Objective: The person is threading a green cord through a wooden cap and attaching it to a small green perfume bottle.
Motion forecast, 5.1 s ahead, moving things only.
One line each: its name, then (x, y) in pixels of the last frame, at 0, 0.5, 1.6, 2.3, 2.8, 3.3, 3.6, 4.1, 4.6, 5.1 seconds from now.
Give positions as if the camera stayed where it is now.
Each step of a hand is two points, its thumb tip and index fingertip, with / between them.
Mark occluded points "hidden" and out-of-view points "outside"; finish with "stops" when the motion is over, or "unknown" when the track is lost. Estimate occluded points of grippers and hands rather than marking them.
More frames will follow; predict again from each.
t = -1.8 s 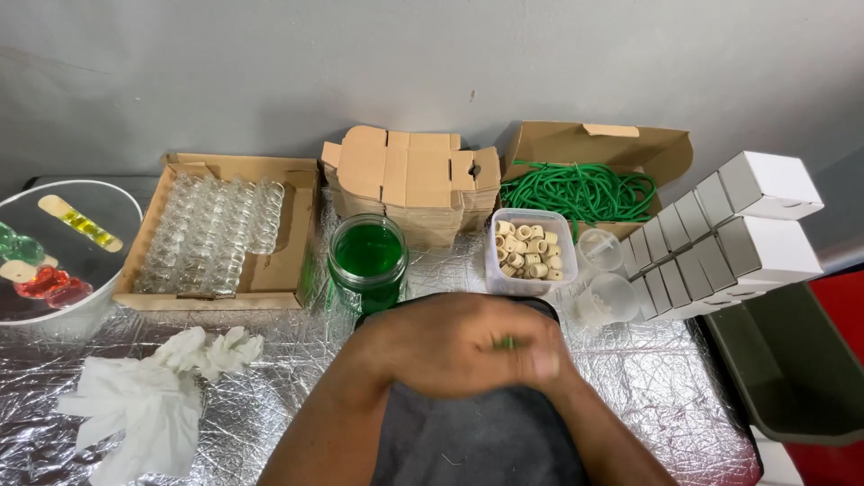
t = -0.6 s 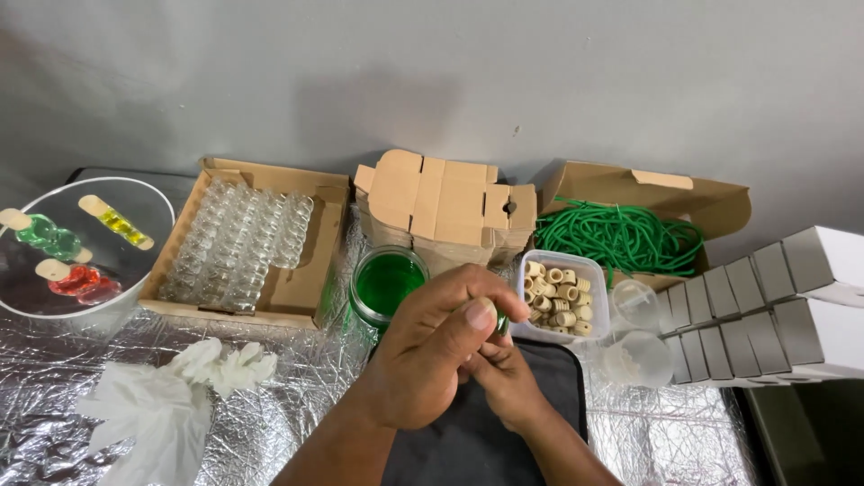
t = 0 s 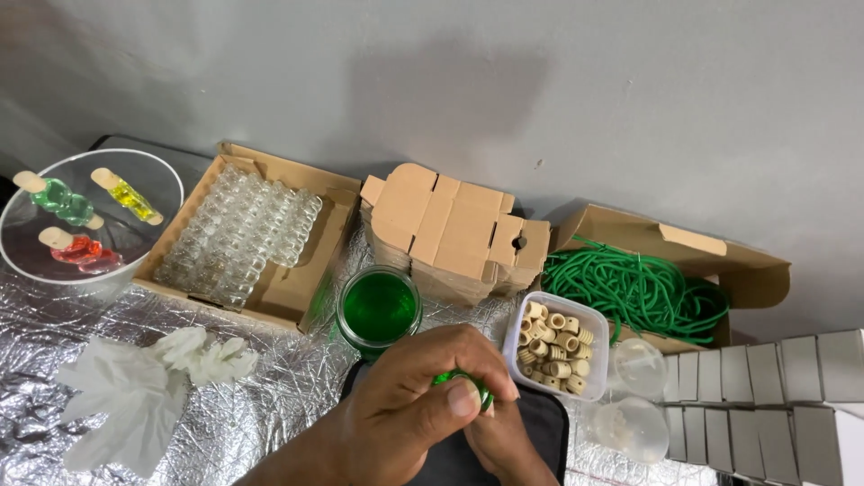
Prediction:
small green perfume bottle: (467, 387) (489, 361) (411, 304) (477, 320) (496, 365) (443, 323) (408, 295) (449, 359) (495, 431) (414, 283)
left hand: (470, 383)/(509, 391) (481, 325)/(519, 354) (379, 287)/(434, 288) (463, 291)/(504, 300) (487, 344)/(522, 368) (538, 461)/(520, 481) (370, 281)/(419, 270) (512, 422)/(516, 445) (506, 399)/(513, 433) (386, 259)/(431, 262)
right hand: (448, 402)/(443, 382) (453, 382)/(456, 359) (433, 386)/(427, 387) (436, 387)/(429, 394) (440, 392)/(432, 394) (437, 387)/(429, 400) (431, 389)/(424, 389) (442, 398)/(423, 394) (430, 390)/(417, 394) (429, 390)/(423, 392)

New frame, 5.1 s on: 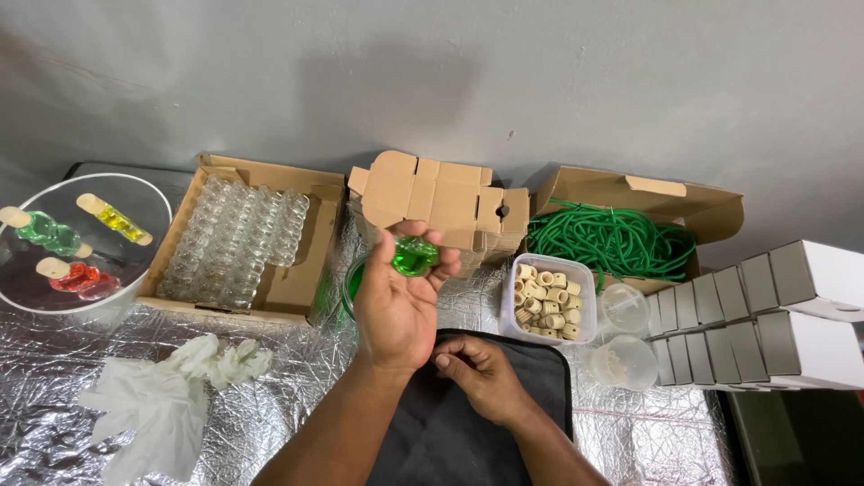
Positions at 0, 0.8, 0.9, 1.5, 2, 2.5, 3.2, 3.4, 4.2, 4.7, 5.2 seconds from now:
small green perfume bottle: (414, 257) (453, 277) (508, 349) (457, 275) (481, 289) (519, 413) (513, 388) (456, 287) (447, 268) (467, 275) (508, 360)
left hand: (385, 238)/(426, 235) (433, 264)/(472, 272) (504, 326)/(523, 347) (441, 261)/(475, 266) (469, 275)/(506, 285) (540, 432)/(543, 436) (541, 403)/(534, 413) (433, 255)/(479, 280) (429, 249)/(466, 253) (448, 254)/(486, 267) (535, 366)/(531, 385)
right hand: (438, 358)/(433, 361) (438, 363)/(434, 369) (440, 364)/(432, 374) (436, 367)/(433, 374) (442, 370)/(451, 382) (442, 368)/(449, 382) (440, 369)/(449, 386) (438, 366)/(436, 376) (435, 365)/(428, 372) (439, 368)/(440, 379) (449, 375)/(450, 379)

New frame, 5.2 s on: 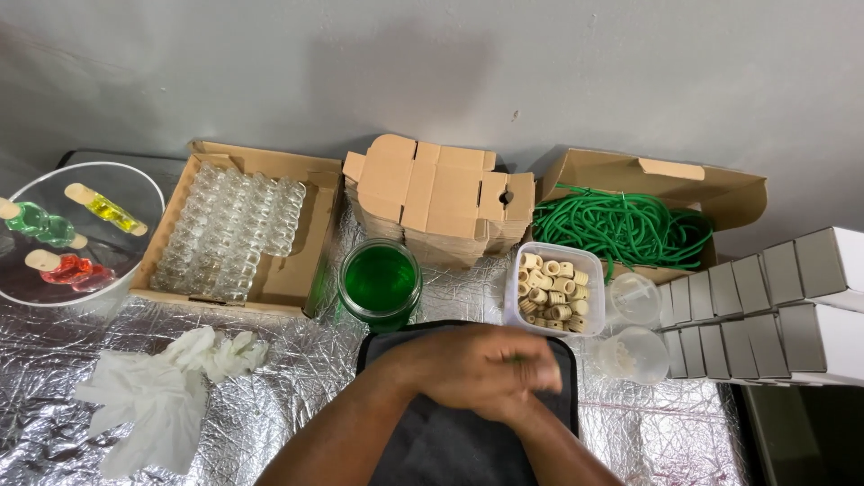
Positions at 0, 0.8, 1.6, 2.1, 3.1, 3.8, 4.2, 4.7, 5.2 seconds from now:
small green perfume bottle: (512, 358) (484, 318) (511, 407) (515, 382) (619, 262) (623, 264) (531, 320) (506, 373) (589, 274)
left hand: (540, 365)/(535, 384) (517, 317)/(522, 257) (506, 285)/(505, 309) (493, 291)/(492, 320) (494, 309)/(489, 325) (498, 313)/(495, 325) stops
right hand: (453, 367)/(453, 372) (490, 351)/(511, 295) (509, 418)/(484, 373) (513, 393)/(492, 350) (621, 264)/(630, 225) (629, 264)/(635, 232) (538, 337)/(521, 291) (508, 378)/(478, 334) (599, 284)/(596, 246)

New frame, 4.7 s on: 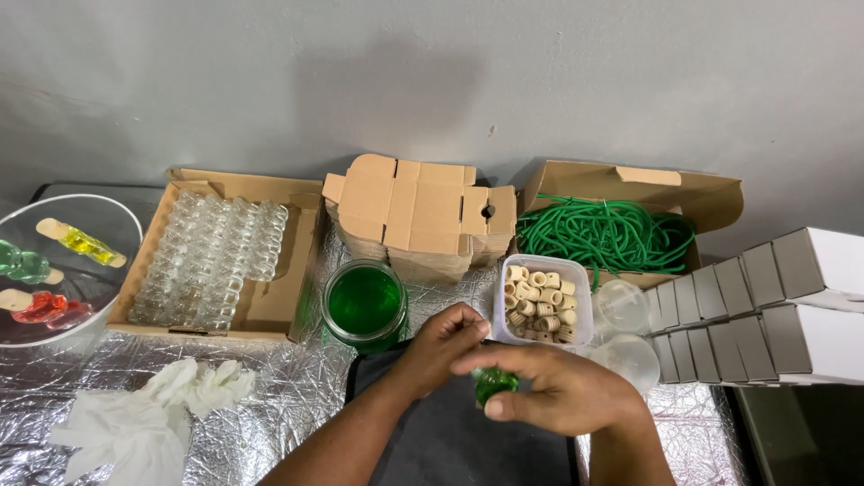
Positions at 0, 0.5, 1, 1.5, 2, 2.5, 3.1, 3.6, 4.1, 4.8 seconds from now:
small green perfume bottle: (494, 386) (573, 281) (612, 265) (570, 269) (470, 385) (464, 385) (469, 394) stops
left hand: (486, 324)/(485, 332) (486, 325)/(484, 334) (487, 326)/(486, 333) (486, 326)/(487, 334) (479, 310)/(483, 335) (460, 308)/(476, 323) (460, 305)/(476, 320) (466, 302)/(482, 313) (475, 300)/(486, 316) (481, 311)/(484, 317)
right hand: (494, 392)/(462, 349) (581, 291)/(576, 254) (623, 268)/(629, 233) (583, 278)/(579, 237) (465, 400)/(435, 373) (468, 400)/(452, 379) (469, 399)/(466, 385) (471, 385)/(464, 386) (551, 299)/(545, 283) (549, 272)/(553, 268)

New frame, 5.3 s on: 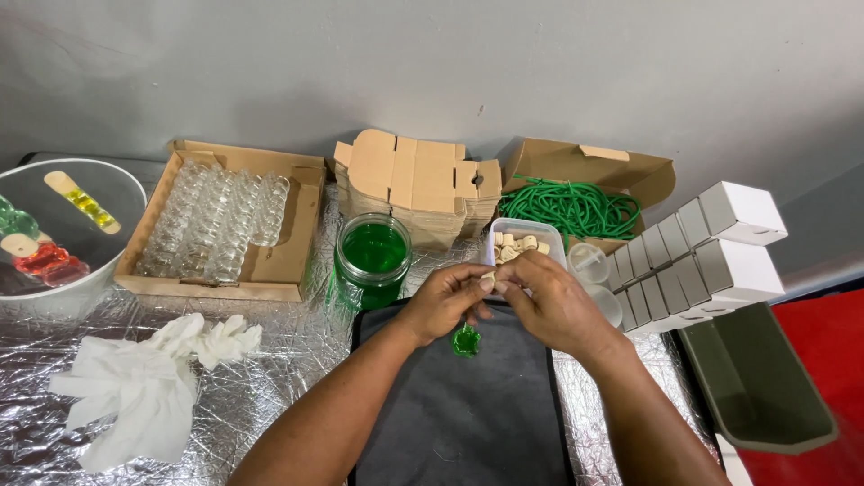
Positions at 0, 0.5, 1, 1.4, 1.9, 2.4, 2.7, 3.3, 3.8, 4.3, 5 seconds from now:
wooden cap: (493, 279) (474, 276) (473, 275) (471, 276) (473, 276) (472, 275) (474, 271) (470, 268) (472, 274) (476, 276) (481, 283)
length of green cord: hidden hidden hidden hidden (600, 193) (506, 420) (553, 396) (471, 383) (479, 381) stops
left hand: (493, 284)/(499, 273) (477, 281)/(480, 268) (477, 279)/(479, 268) (477, 279)/(478, 269) (478, 280)/(480, 270) (475, 277)/(479, 269) (472, 272)/(480, 263) (462, 263)/(478, 257) (461, 264)/(481, 257) (465, 266)/(485, 262) (471, 273)/(484, 272)
right hand: (503, 289)/(497, 283) (573, 223)/(566, 215) (563, 223)/(556, 217) (559, 218)/(559, 222) (608, 184)/(600, 164) outside (548, 315)/(538, 289) (491, 297)/(485, 286) (499, 293)/(500, 282) stops

